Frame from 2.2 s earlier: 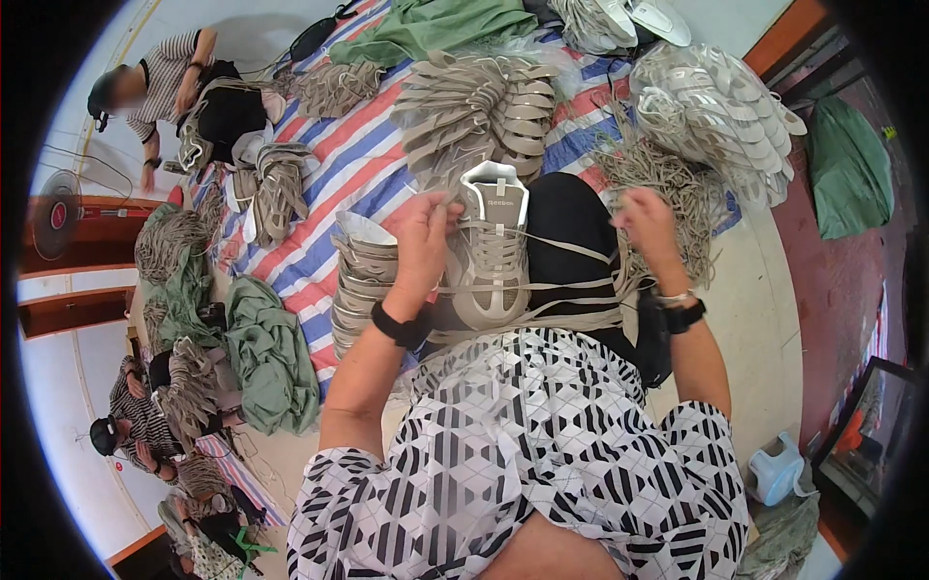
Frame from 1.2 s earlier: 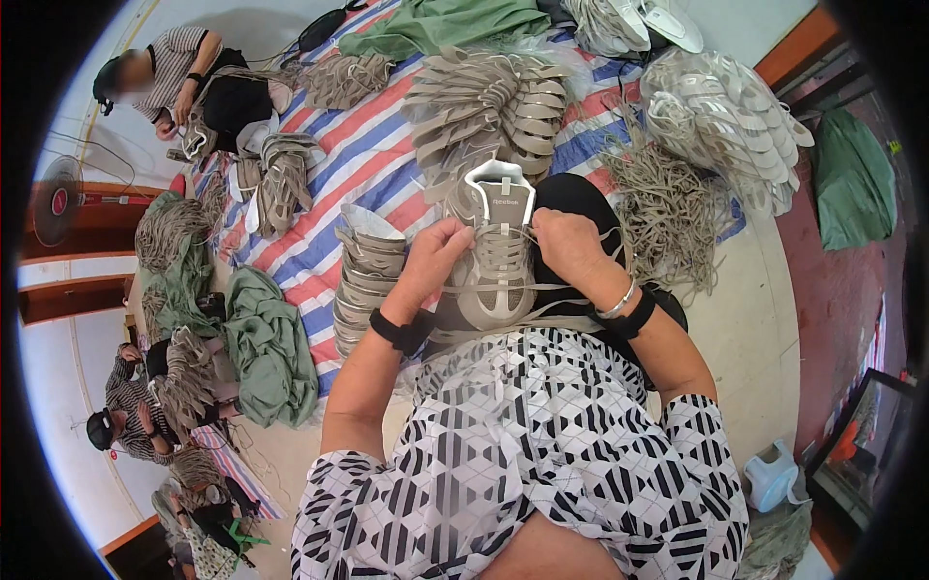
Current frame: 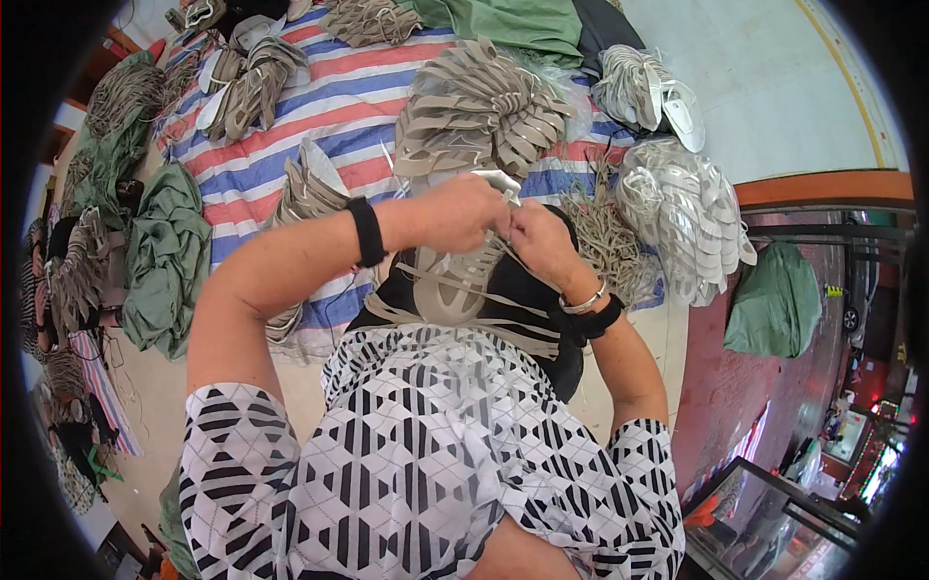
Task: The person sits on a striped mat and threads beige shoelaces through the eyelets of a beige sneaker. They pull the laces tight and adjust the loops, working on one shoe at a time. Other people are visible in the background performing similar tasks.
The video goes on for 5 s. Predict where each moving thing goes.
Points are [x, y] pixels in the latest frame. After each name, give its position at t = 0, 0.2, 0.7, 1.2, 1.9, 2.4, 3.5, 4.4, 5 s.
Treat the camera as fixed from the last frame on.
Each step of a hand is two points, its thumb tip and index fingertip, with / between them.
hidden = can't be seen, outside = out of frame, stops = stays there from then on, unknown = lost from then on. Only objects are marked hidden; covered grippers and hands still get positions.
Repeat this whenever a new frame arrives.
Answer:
flat beige shoelace: [486, 252] [509, 253] [492, 261] [491, 260] [488, 254] [501, 246] [492, 240] [476, 239] [505, 231]
left hand: [478, 235]/[497, 232] [488, 242]/[503, 237] [492, 264]/[486, 253] [480, 263]/[484, 260] [471, 265]/[477, 265] [491, 262]/[489, 257] [453, 224]/[466, 216] [459, 230]/[457, 220] [472, 198]/[463, 200]
right hand: [508, 223]/[512, 224] [575, 169]/[563, 170] [503, 239]/[512, 240] [510, 242]/[511, 243] [521, 247]/[522, 243] [529, 209]/[525, 212] [696, 256]/[694, 260] [566, 175]/[559, 179] [788, 271]/[789, 263]

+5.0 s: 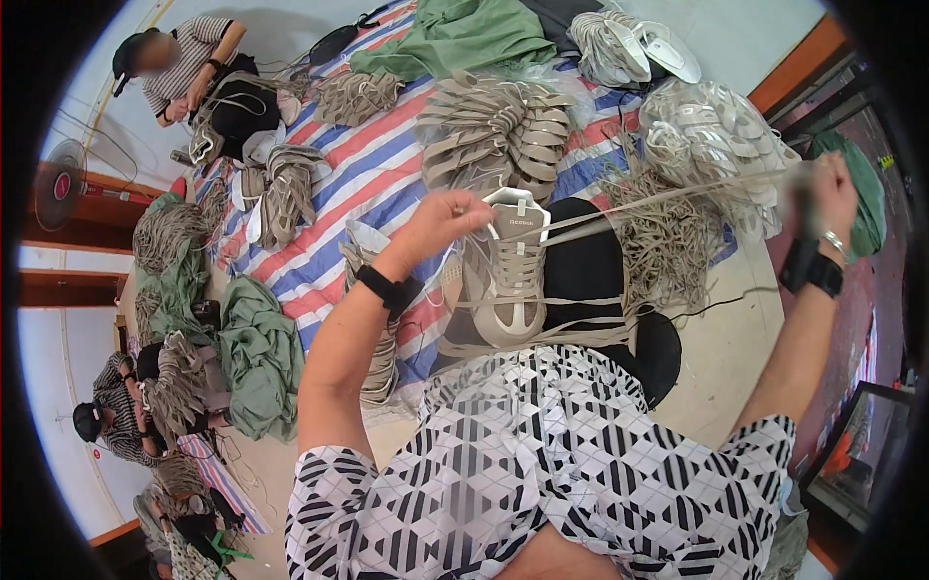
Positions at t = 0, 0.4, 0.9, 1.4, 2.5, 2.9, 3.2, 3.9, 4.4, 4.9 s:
beige sneaker upper with white collar: [509, 270] [510, 267] [510, 267] [510, 267] [508, 266] [505, 266] [505, 271] [511, 270] [511, 267] [509, 251]
flat beige shoelace: [549, 238] [593, 203] [509, 251] [512, 254] [512, 261] [510, 256] [511, 261] [545, 255] [516, 266] [543, 249]
left hand: [493, 222]/[487, 226] [548, 205]/[557, 203] [271, 246]/[274, 242] [476, 225]/[482, 217] [487, 240]/[483, 245] [489, 239]/[504, 218] [480, 245]/[493, 229] [521, 262]/[537, 242] [500, 231]/[516, 216] [533, 325]/[538, 314]

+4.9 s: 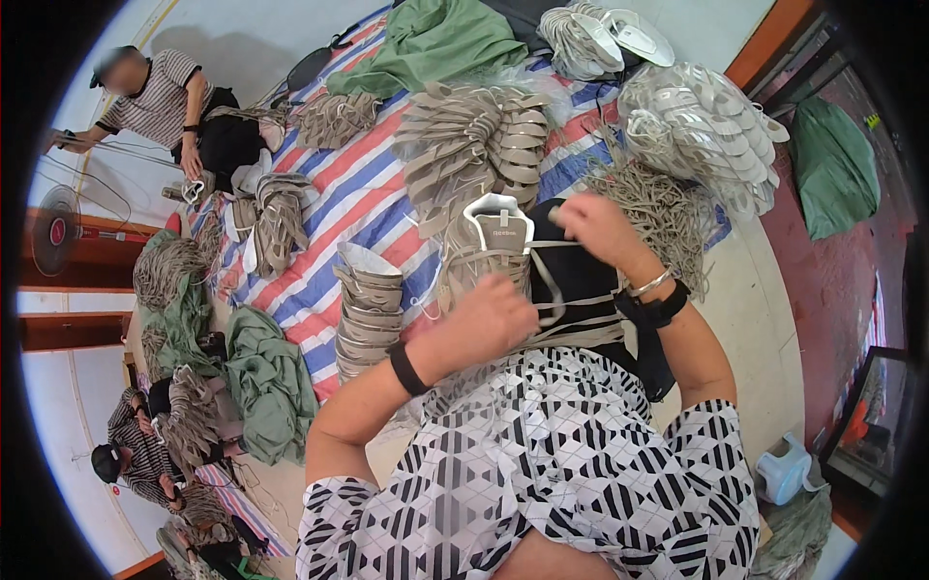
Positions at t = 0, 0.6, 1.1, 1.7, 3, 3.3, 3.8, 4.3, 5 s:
beige sneaker upper with white collar: [491, 261] [495, 278] [496, 280] [498, 281] [495, 271] [495, 271] [495, 271] [480, 273] [480, 273]
flat beige shoelace: [525, 255] [514, 245] [502, 266] [510, 257] [502, 240] [477, 255] [485, 259] stops
left hand: [522, 332]/[526, 320] [467, 246]/[477, 229] [464, 255]/[467, 239] [492, 263]/[485, 252] [325, 215]/[334, 218] [280, 270]/[287, 264] [422, 241]/[429, 246] [443, 254]/[448, 262] [457, 239]/[451, 225]
right hand: [553, 220]/[560, 226] [766, 187]/[752, 196] [581, 212]/[574, 205] [555, 188]/[554, 189] [673, 176]/[667, 176] [552, 218]/[553, 204] [524, 239]/[530, 238] [519, 243]/[521, 247] [524, 237]/[518, 231]

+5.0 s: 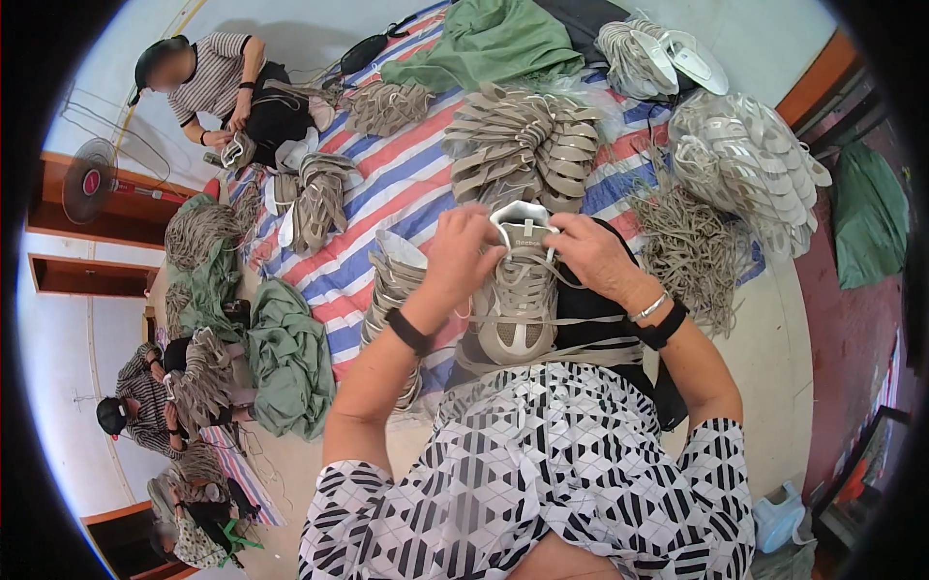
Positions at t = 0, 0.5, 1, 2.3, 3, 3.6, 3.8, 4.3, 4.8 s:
left hand: [499, 246]/[494, 231] [489, 260]/[500, 247] [528, 227]/[521, 222] [494, 264]/[495, 253] [505, 290]/[502, 272] [517, 284]/[524, 295] [481, 287]/[499, 289] [523, 276]/[518, 286] [527, 295]/[520, 294]
right hand: [564, 252]/[559, 246] [555, 254]/[559, 252] [591, 174]/[590, 178] [570, 277]/[562, 258] [558, 310]/[560, 302] [569, 273]/[568, 278] [579, 279]/[578, 288] [578, 280]/[583, 296] [520, 212]/[526, 222]

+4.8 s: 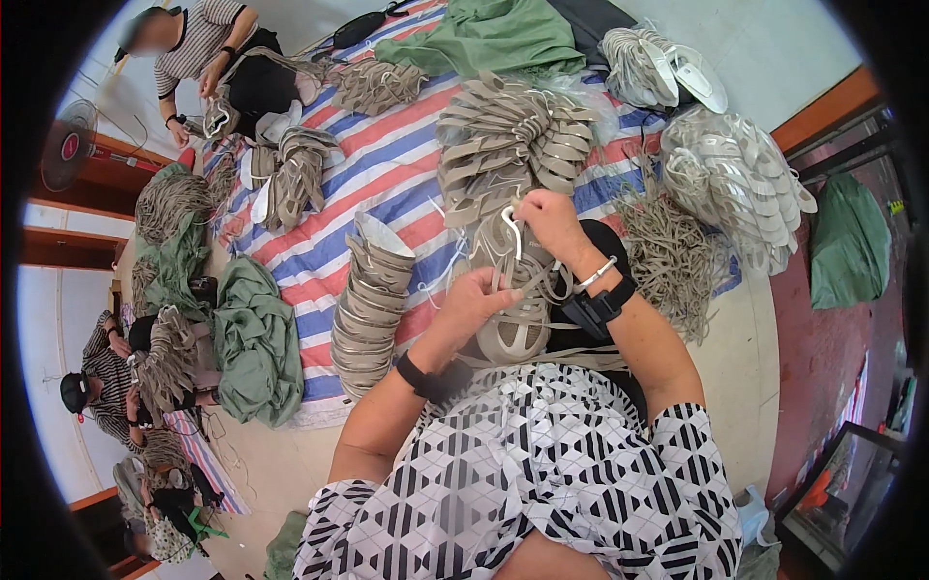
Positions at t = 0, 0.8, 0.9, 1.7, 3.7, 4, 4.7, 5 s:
beige sneaker upper with white collar: [517, 287] [487, 288] [481, 283] [331, 362] [272, 319] [263, 335] [467, 390] [458, 382]
beige sneaker upper with white stripe: hidden hidden hidden [355, 307] [387, 240] [398, 239] [529, 220] [519, 238]
flat beige shoelace: [523, 281] [489, 284] [481, 278] hidden [291, 347] [308, 348] [391, 400] [386, 393]
flat beige shoelace: hidden hidden hidden [549, 290] [533, 259] [512, 259] hidden hidden
left hand: [521, 294]/[513, 292] [447, 214]/[454, 214] [460, 217]/[469, 227] [316, 307]/[332, 282] [300, 320]/[316, 281] [298, 321]/[312, 279] [436, 301]/[444, 258] [429, 299]/[456, 272]
right hand: [517, 208]/[521, 218] [527, 261]/[529, 274] [534, 244]/[527, 258] [737, 259]/[723, 241] [735, 54]/[722, 51] [562, 246]/[562, 231] [576, 181]/[561, 208] [520, 179]/[554, 206]

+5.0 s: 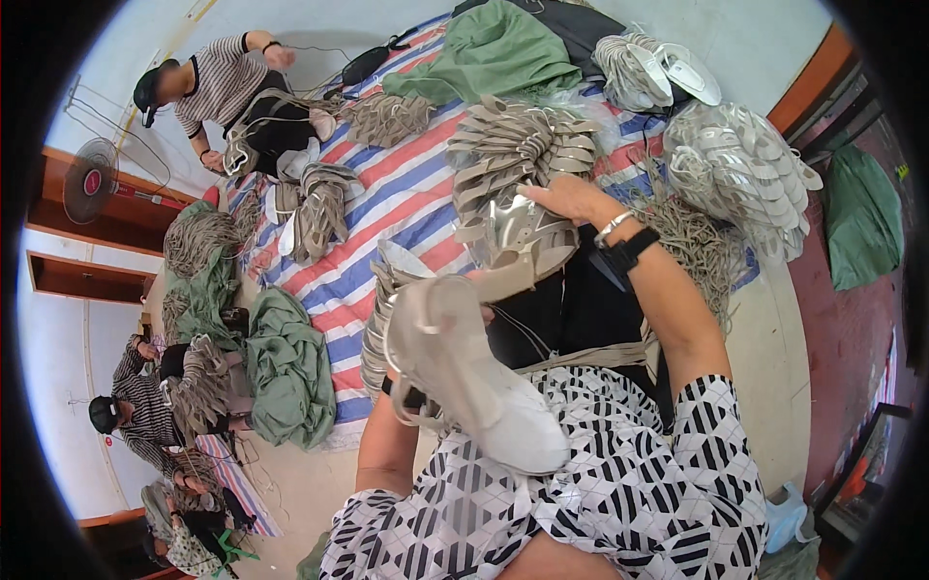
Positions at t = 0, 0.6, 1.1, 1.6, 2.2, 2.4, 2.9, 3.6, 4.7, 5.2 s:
beige sneaker upper with white collar: [464, 370] [428, 289] [480, 293] [480, 293] [480, 293] [480, 293] [480, 293] [480, 293] [480, 293] hidden
beige sneaker upper with white stripe: [520, 244] [510, 280] [527, 289] [525, 298] [541, 288] stops
flat beige shoelace: [409, 399] hidden hidden hidden [468, 300] [468, 300] [468, 300] [468, 300] hidden hidden
flat beige shoelace: hidden hidden hidden hidden [639, 210] [722, 202] [633, 307] [613, 197] [553, 191] [597, 254]
left hand: [444, 307]/[468, 283] [414, 290]/[443, 287] [524, 261]/[507, 220] [521, 270]/[519, 225] [526, 338]/[503, 284] [485, 382]/[488, 341] [569, 310]/[577, 316] [496, 184]/[484, 200] [303, 157]/[295, 184] [491, 306]/[489, 300]
right hand: [523, 192]/[560, 215] [541, 235]/[542, 236] [554, 252]/[559, 238] [559, 257]/[563, 251] [677, 196]/[666, 191] [788, 191]/[775, 173] [689, 265]/[673, 253] [802, 256]/[800, 251] [795, 274]/[791, 275] [641, 235]/[636, 224]

